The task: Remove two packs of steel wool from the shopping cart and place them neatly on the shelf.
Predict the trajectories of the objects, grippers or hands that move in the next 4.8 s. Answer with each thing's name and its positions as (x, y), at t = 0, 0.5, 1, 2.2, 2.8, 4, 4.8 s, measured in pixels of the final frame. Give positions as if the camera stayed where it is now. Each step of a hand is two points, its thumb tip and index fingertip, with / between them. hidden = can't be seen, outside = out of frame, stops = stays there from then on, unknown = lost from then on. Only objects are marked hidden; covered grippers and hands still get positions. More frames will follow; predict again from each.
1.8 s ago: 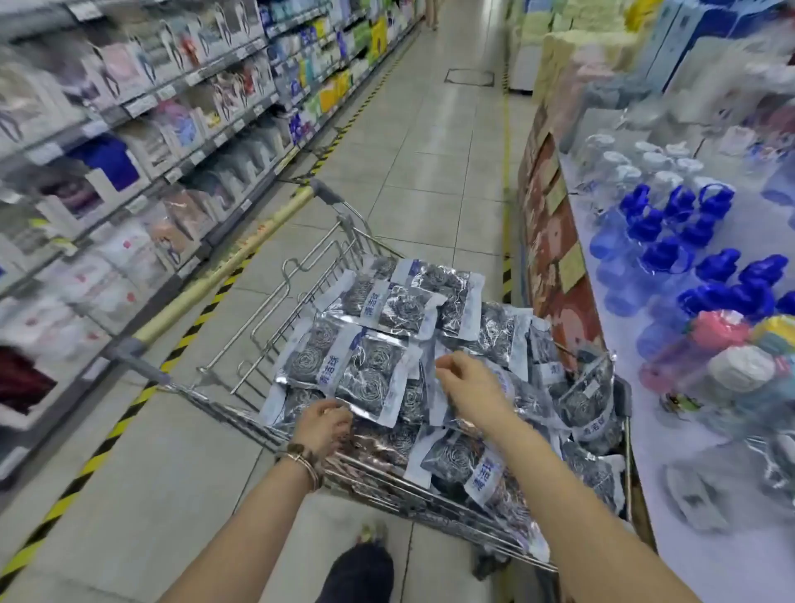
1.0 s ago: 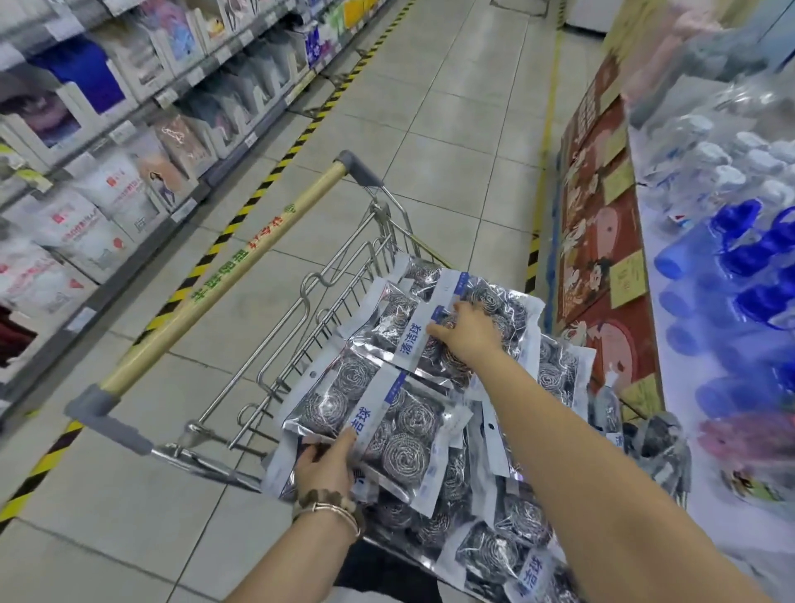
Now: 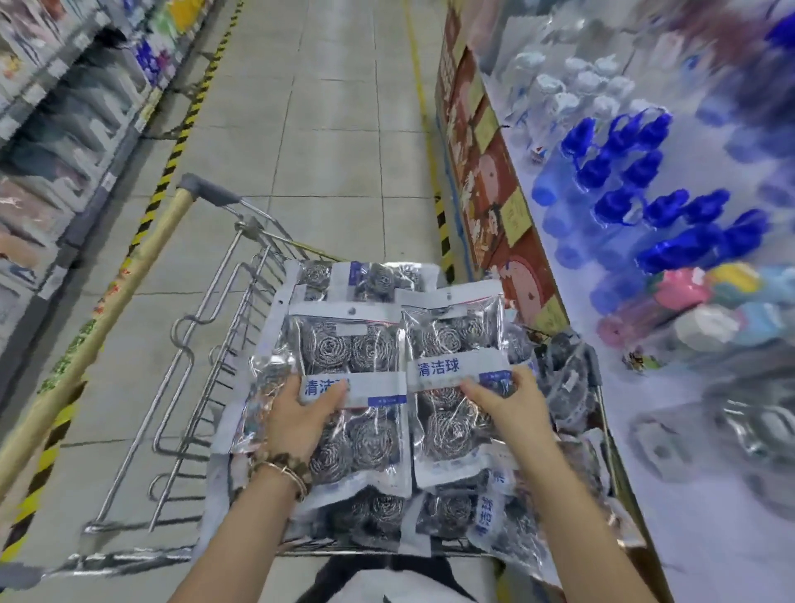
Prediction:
small steel wool pack: (352, 395) (461, 458) outside outside outside outside outside
small steel wool pack: (456, 377) (581, 537) outside hidden outside outside outside
left hand: (347, 375)/(303, 360) (475, 430)/(444, 406) outside outside outside outside outside
right hand: (460, 382)/(483, 369) (602, 550)/(636, 560) outside unknown

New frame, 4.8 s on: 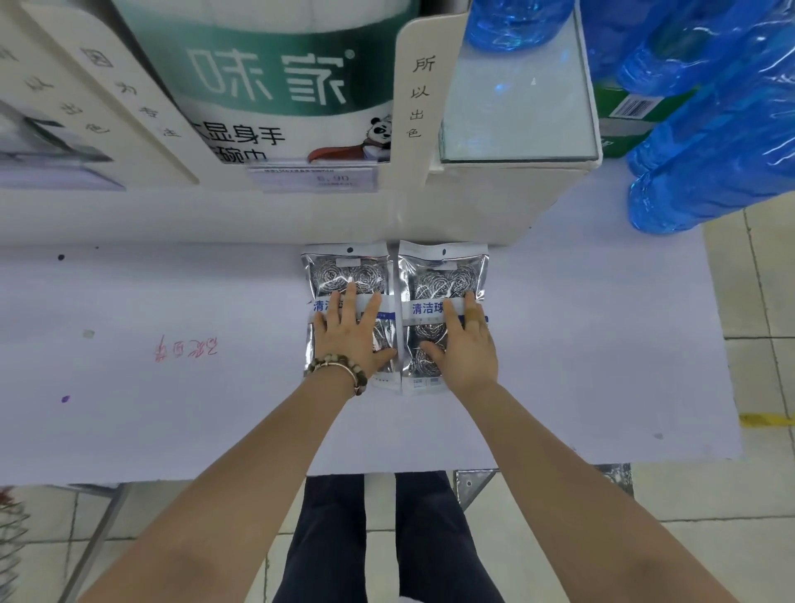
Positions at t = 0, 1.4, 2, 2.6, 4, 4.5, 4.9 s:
small steel wool pack: (443, 311) (426, 321) stops
left hand: (395, 345)/(376, 289) outside outside outside outside outside outside
right hand: (426, 338)/(448, 298) outside outside outside outside outside outside

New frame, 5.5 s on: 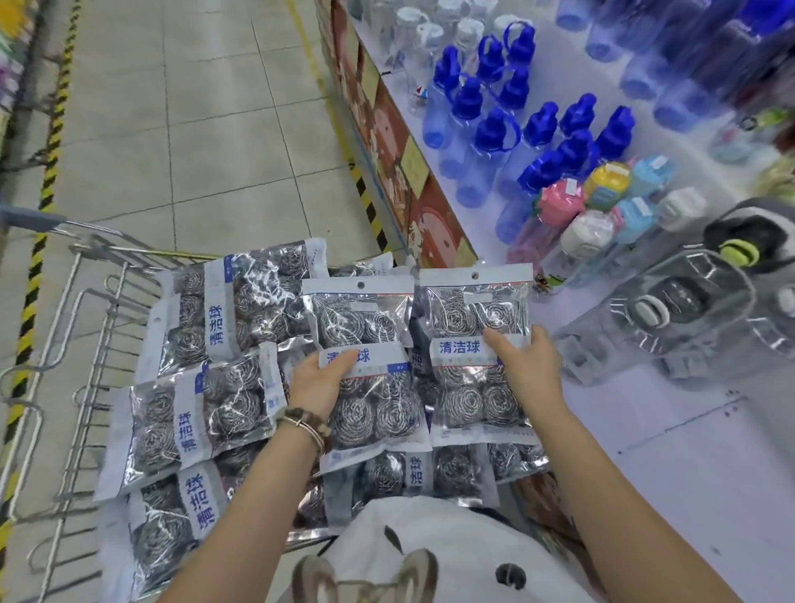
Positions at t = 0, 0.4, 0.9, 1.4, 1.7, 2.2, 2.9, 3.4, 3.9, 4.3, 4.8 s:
small steel wool pack: (364, 367) (417, 395) (568, 525) outside outside outside outside outside outside outside outside
small steel wool pack: (478, 352) (540, 435) outside outside outside outside outside outside outside outside outside
left hand: (356, 342)/(355, 356) (417, 371)/(408, 379) (600, 516)/(573, 493) outside outside outside outside outside outside outside outside
right hand: (485, 326)/(510, 345) (570, 429)/(579, 448) outside outside outside outside outside outside outside outside outside

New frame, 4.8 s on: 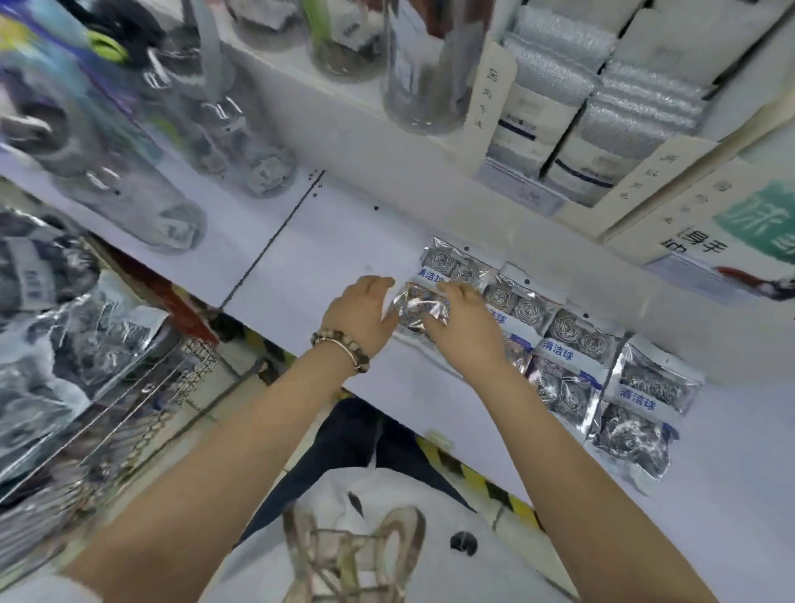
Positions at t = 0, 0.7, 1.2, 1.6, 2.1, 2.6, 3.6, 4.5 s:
left hand: (396, 305)/(390, 275) (14, 443)/outside outside outside outside outside outside outside
right hand: (428, 312)/(438, 283) (79, 397)/(76, 351) outside outside outside outside outside outside

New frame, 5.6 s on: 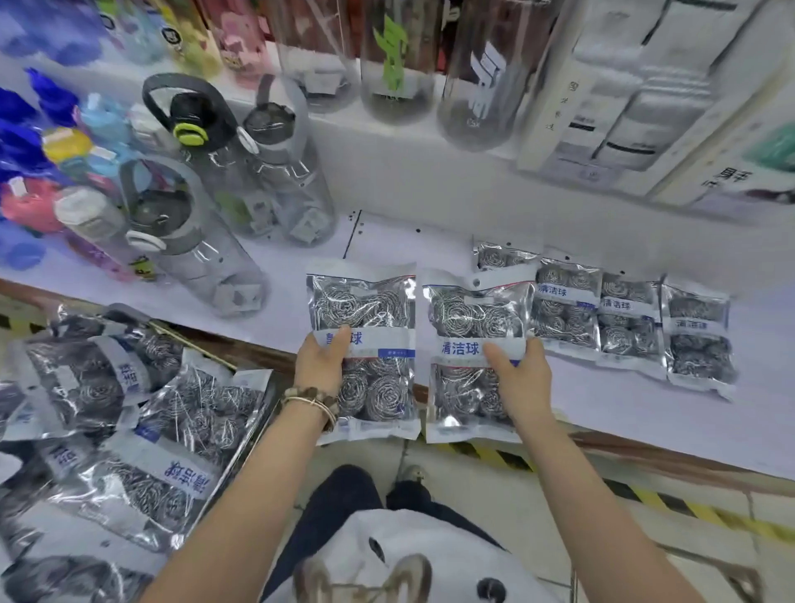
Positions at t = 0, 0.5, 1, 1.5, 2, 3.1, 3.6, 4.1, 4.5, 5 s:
small steel wool pack: (364, 348) (370, 282) (384, 260) (384, 253) (382, 256) (383, 258) (383, 258) (383, 258) hidden hidden
small steel wool pack: (477, 352) (448, 302) (449, 277) (450, 277) (446, 279) (441, 269) (441, 269) (441, 269) hidden hidden
left hand: (346, 327)/(345, 344) (365, 258)/(356, 273) (384, 241)/(356, 247) (401, 269)/(387, 232) (402, 283)/(403, 250) (374, 276)/(365, 256) (264, 369)/(239, 356) (67, 579)/(33, 573) outside outside
right hand: (488, 339)/(503, 341) (459, 287)/(468, 295) (456, 267)/(468, 270) (436, 286)/(462, 257) (425, 292)/(447, 258) (426, 273)/(425, 248) (315, 342)/(299, 323) (116, 528)/(99, 507) outside outside

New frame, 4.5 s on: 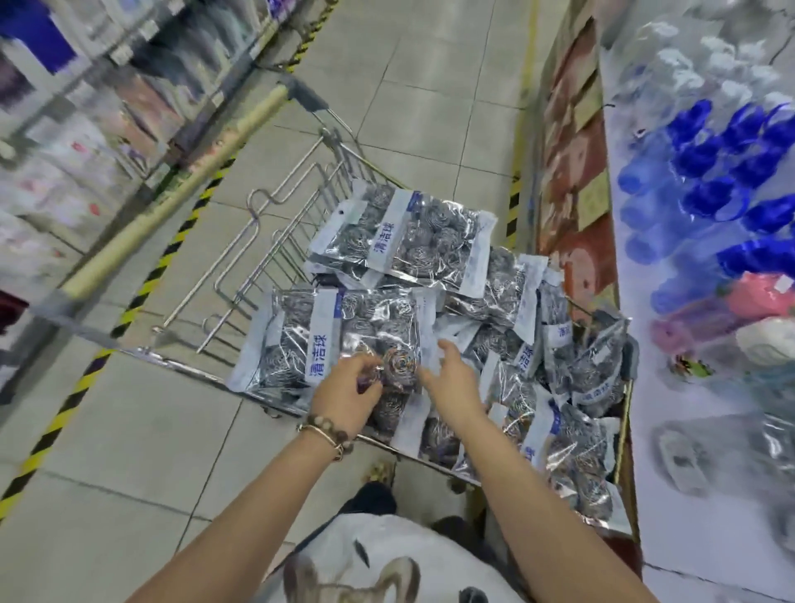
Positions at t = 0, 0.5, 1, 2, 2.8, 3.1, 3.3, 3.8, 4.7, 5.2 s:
large steel wool pack: (338, 336) (336, 339) (335, 356) (355, 339) (364, 338) (388, 331) (403, 342) (502, 409) outside outside
large steel wool pack: (407, 236) (407, 236) (407, 236) (404, 262) (487, 321) (534, 347) (559, 382) (644, 581) outside hidden
left hand: (381, 379)/(381, 357) (334, 358)/(334, 372) (329, 350)/(323, 377) (348, 328)/(343, 342) (357, 317)/(357, 326) (378, 292)/(373, 306) (391, 301)/(378, 310) (518, 350)/(504, 360) outside outside
right hand: (420, 365)/(438, 339) (413, 354)/(416, 349) (454, 304)/(454, 296) (413, 241)/(445, 239) (518, 328)/(524, 310) (569, 356)/(575, 341) (601, 407)/(615, 390) outside unknown

